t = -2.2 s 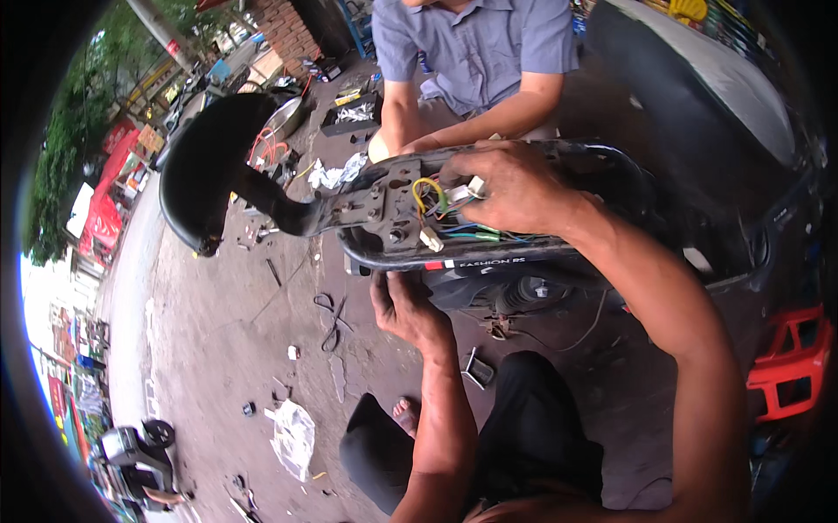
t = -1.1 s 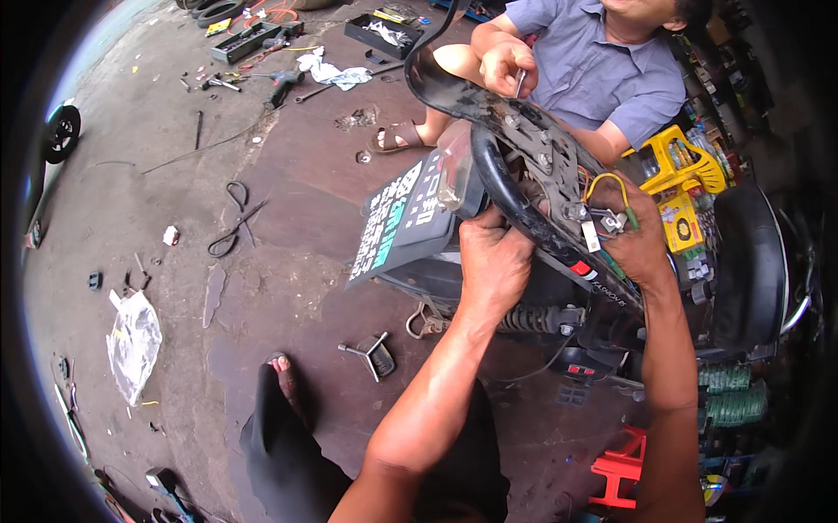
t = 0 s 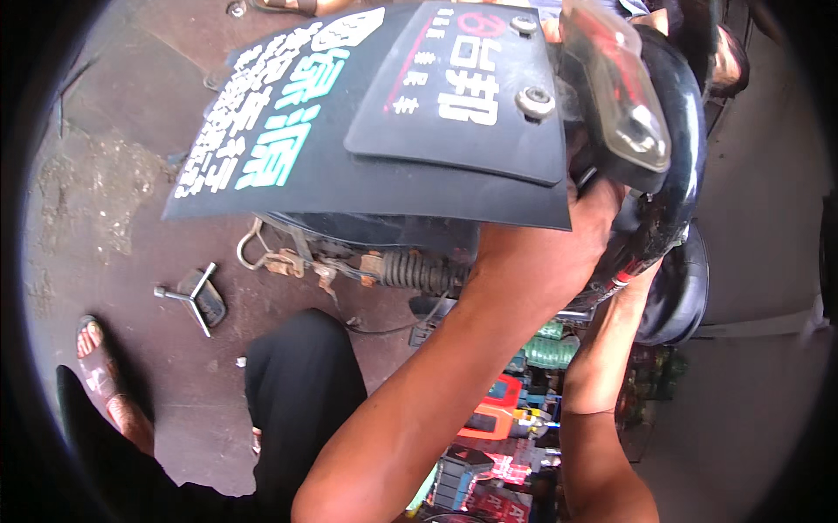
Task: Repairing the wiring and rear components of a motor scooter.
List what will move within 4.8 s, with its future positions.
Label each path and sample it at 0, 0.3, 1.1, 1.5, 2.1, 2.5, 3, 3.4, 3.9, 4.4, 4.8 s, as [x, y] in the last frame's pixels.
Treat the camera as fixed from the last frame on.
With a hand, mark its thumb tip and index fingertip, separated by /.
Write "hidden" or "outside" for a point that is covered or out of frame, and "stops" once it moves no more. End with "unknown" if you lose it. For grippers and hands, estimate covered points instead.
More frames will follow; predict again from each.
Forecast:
left hand: [619, 178]/[609, 156] [598, 168]/[589, 149] [580, 207]/[581, 174] [554, 175]/[549, 151] [500, 139]/[498, 114] [491, 102]/[486, 87] [491, 102]/[471, 73] [494, 104]/[479, 80] [485, 101]/[479, 84] [504, 113]/[488, 80] [495, 112]/[492, 96]
right hand: [608, 201]/[619, 178] [602, 204]/[616, 181] [591, 203]/[603, 182] [547, 191]/[563, 168] [491, 143]/[515, 128] [505, 147]/[528, 135] [489, 145]/[510, 128] [502, 149]/[524, 135] [499, 143]/[522, 129] [507, 149]/[523, 130] [512, 152]/[526, 134]

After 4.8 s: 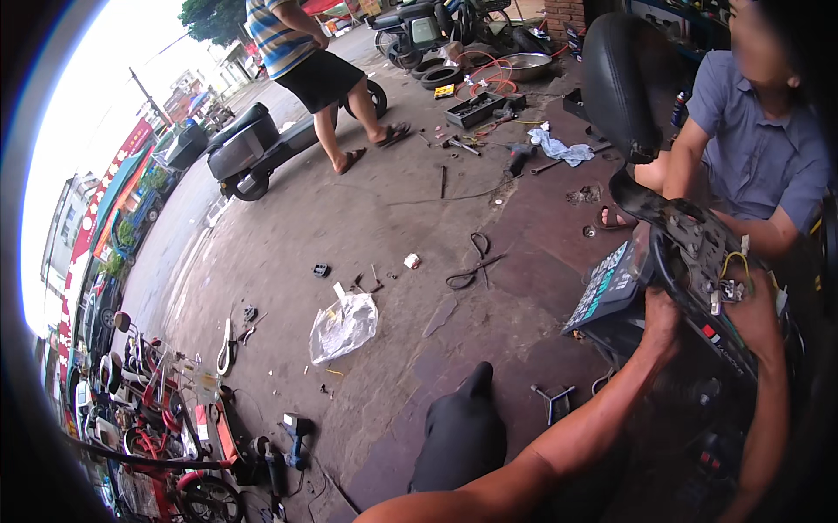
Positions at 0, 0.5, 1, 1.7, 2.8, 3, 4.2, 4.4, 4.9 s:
left hand: [687, 273]/[691, 263] [689, 276]/[692, 258] [677, 271]/[679, 248] [667, 286]/[668, 272] [676, 281]/[676, 266] [676, 287]/[674, 270] [681, 295]/[683, 281] [669, 267]/[678, 269] [702, 265]/[702, 251]
right hand: [727, 292]/[733, 275] [724, 293]/[731, 274] [713, 296]/[718, 284] [703, 292]/[709, 282] [710, 296]/[716, 280] [713, 298]/[720, 282] [722, 297]/[724, 254] [714, 289]/[717, 248] [731, 277]/[738, 236]

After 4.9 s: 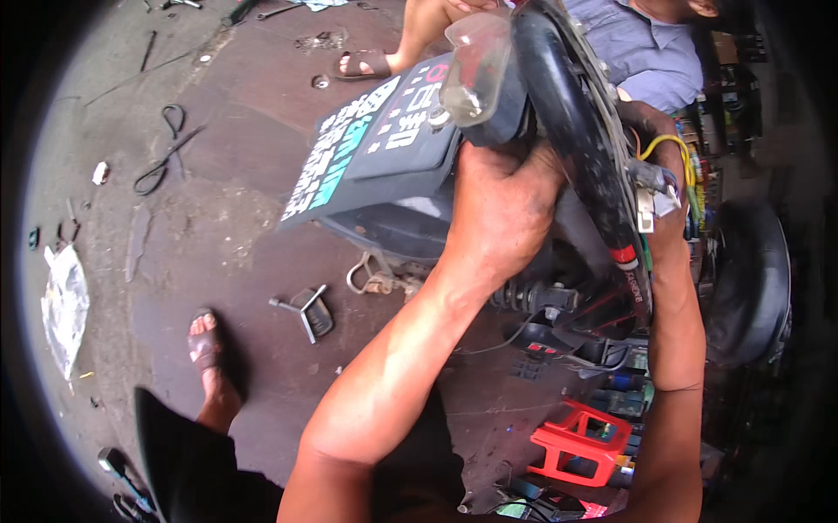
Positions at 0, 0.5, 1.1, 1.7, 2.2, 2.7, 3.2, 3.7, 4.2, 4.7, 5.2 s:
yellow terminal block with wires: hidden hidden hidden [698, 226] [698, 226] [693, 233] [703, 240] [690, 279] [679, 269] [669, 260] [684, 258]
small translucent terminal cover: hidden hidden hidden [642, 170] [642, 180] [641, 191] [651, 194] [644, 221] [633, 224] [630, 217] [639, 260]
white plug on black cable: hidden [490, 197] [616, 315] stops
left hand: [590, 134]/[577, 110] [441, 215]/[448, 210] [335, 241]/[339, 226] outside/[730, 490] [658, 306]/[693, 243] [601, 124]/[597, 81] [639, 199]/[674, 149] [607, 242]/[614, 216] [604, 258]/[589, 198] [597, 241]/[611, 180] [616, 255]/[619, 187]
right hand: [604, 160]/[626, 111] [596, 156]/[624, 110] [619, 177]/[642, 133] [672, 188]/[664, 186] [653, 176]/[636, 165] [634, 203]/[656, 164] [637, 207]/[651, 168] [611, 263]/[641, 236] [634, 269]/[647, 244] [629, 250]/[622, 196] [620, 262]/[643, 242]

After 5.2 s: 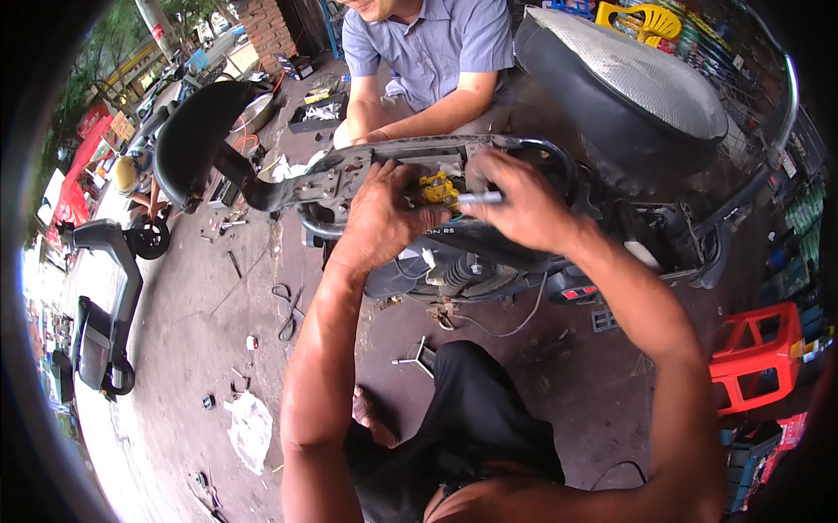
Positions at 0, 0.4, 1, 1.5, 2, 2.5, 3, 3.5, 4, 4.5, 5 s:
yellow terminal block with wires: [439, 190] [438, 191] [441, 183] [441, 181] [442, 182] [444, 182] [449, 189] [441, 190] [443, 193] [451, 178] [444, 185]
small translucent terminal cover: [479, 199] [470, 354] stops
left hand: [447, 217]/[432, 176] [444, 220]/[427, 174] [436, 216]/[429, 172] [432, 211]/[431, 164] [429, 214]/[426, 165] [370, 192]/[372, 170] [362, 208]/[363, 197] [359, 203]/[363, 194] [351, 202]/[356, 188] [292, 319]/[291, 300] [422, 369]/[426, 359]
right hand: [475, 210]/[479, 183] [481, 302]/[475, 267] [468, 178]/[448, 159] [470, 181]/[452, 157] [460, 181]/[443, 146] [458, 194]/[436, 166] [456, 171]/[455, 179] [458, 187]/[440, 170] [454, 199]/[440, 169] [469, 188]/[459, 150] unknown

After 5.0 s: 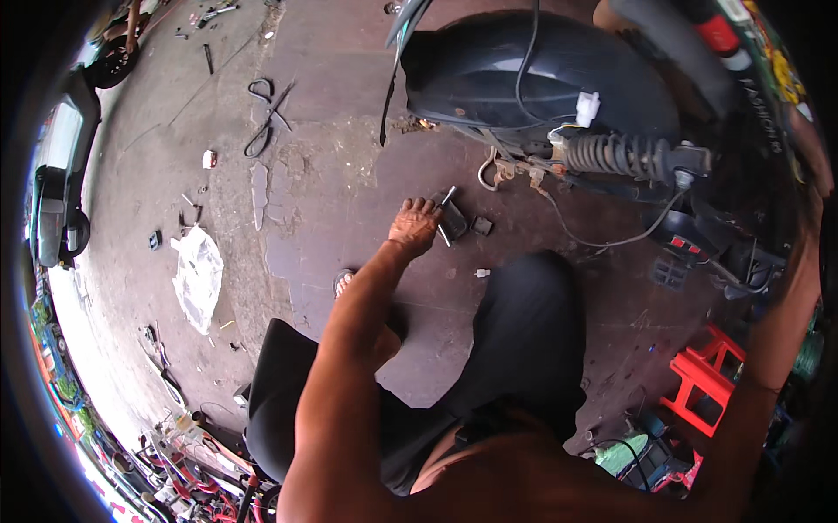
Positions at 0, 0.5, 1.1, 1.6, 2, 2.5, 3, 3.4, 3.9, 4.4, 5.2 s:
Y-shaped metal socket wrench: [439, 216] [433, 212] [494, 283] hidden hidden hidden hidden hidden hidden hidden hidden
yellow terminal block with wires: [774, 61] hidden [740, 46] [709, 19] [698, 10] [709, 36] [702, 12] [699, 10] [703, 18] [697, 2] [719, 14]
left hand: [429, 225]/[438, 212] [408, 223]/[415, 211] [429, 265]/[439, 237] [707, 397]/[476, 50] unknown

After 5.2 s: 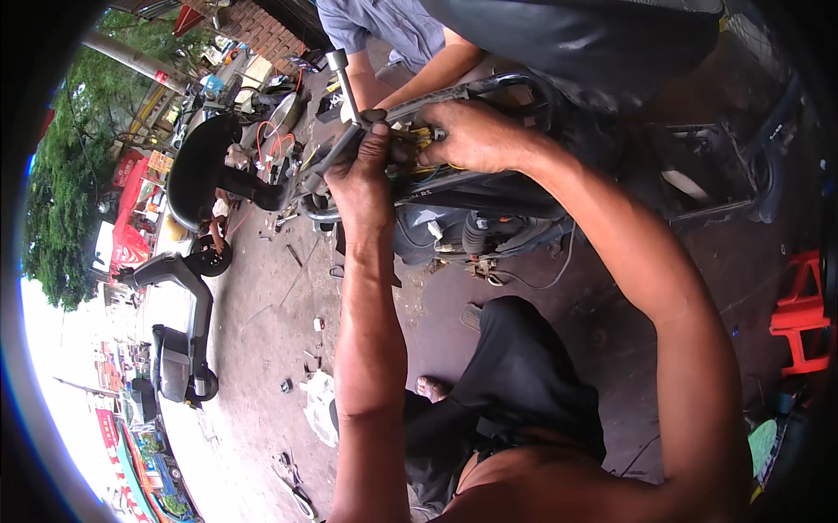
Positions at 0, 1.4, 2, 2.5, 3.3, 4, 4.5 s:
Y-shaped metal socket wrench: [359, 123] [361, 131] [345, 143] [441, 138] [452, 131] [446, 133] [433, 134]
left hand: [376, 121]/[387, 116] [410, 133]/[407, 136] [370, 150]/[374, 140] [435, 153]/[427, 134] [439, 149]/[424, 125] [431, 147]/[420, 134] [427, 146]/[414, 134]
right hand: [428, 159]/[420, 132] [427, 162]/[414, 132] [434, 159]/[425, 134] [443, 146]/[424, 129] [460, 144]/[436, 125] [453, 148]/[427, 129] [441, 147]/[423, 129]

